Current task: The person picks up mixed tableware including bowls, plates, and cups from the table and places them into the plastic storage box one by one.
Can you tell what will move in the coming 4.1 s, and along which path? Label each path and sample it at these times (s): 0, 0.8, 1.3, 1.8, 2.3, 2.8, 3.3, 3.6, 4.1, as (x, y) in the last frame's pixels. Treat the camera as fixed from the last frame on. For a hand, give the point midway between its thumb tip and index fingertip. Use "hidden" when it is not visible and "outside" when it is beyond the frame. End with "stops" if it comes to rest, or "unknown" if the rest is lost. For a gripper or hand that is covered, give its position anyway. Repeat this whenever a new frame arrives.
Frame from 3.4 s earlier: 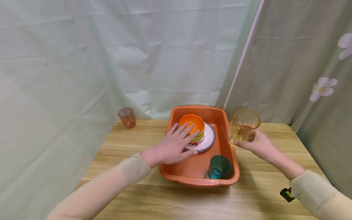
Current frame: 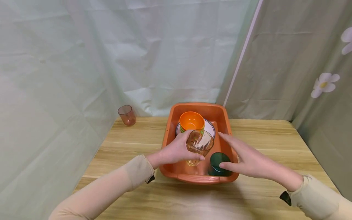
yellow transparent cup: (199, 147) (199, 155) (199, 157) stops
left hand: (196, 145) (194, 153) (193, 156) (193, 158) (188, 145) (179, 134) (178, 135) (177, 136) unknown
right hand: (213, 148) (216, 158) (216, 158) unknown

